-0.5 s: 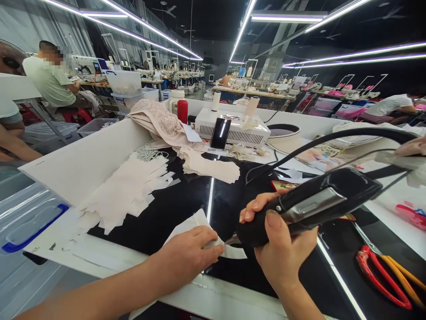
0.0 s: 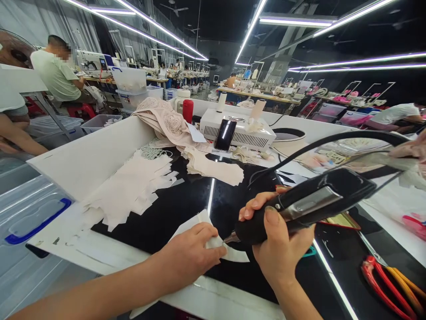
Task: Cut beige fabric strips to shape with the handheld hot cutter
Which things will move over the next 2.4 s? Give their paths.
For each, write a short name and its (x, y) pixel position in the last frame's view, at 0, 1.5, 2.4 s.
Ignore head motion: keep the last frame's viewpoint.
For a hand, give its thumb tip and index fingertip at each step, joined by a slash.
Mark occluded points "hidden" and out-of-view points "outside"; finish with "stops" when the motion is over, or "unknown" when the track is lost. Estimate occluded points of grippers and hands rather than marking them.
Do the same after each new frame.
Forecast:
black handheld hot cutter: (306, 203) (355, 189) (355, 189)
beige fabric strip: (200, 229) (206, 208) (213, 170)
left hand: (215, 256)/(225, 252) (215, 171)/(217, 169) (178, 155)/(175, 153)
right hand: (262, 202)/(276, 193) (205, 216)/(197, 214) (221, 174)/(218, 172)

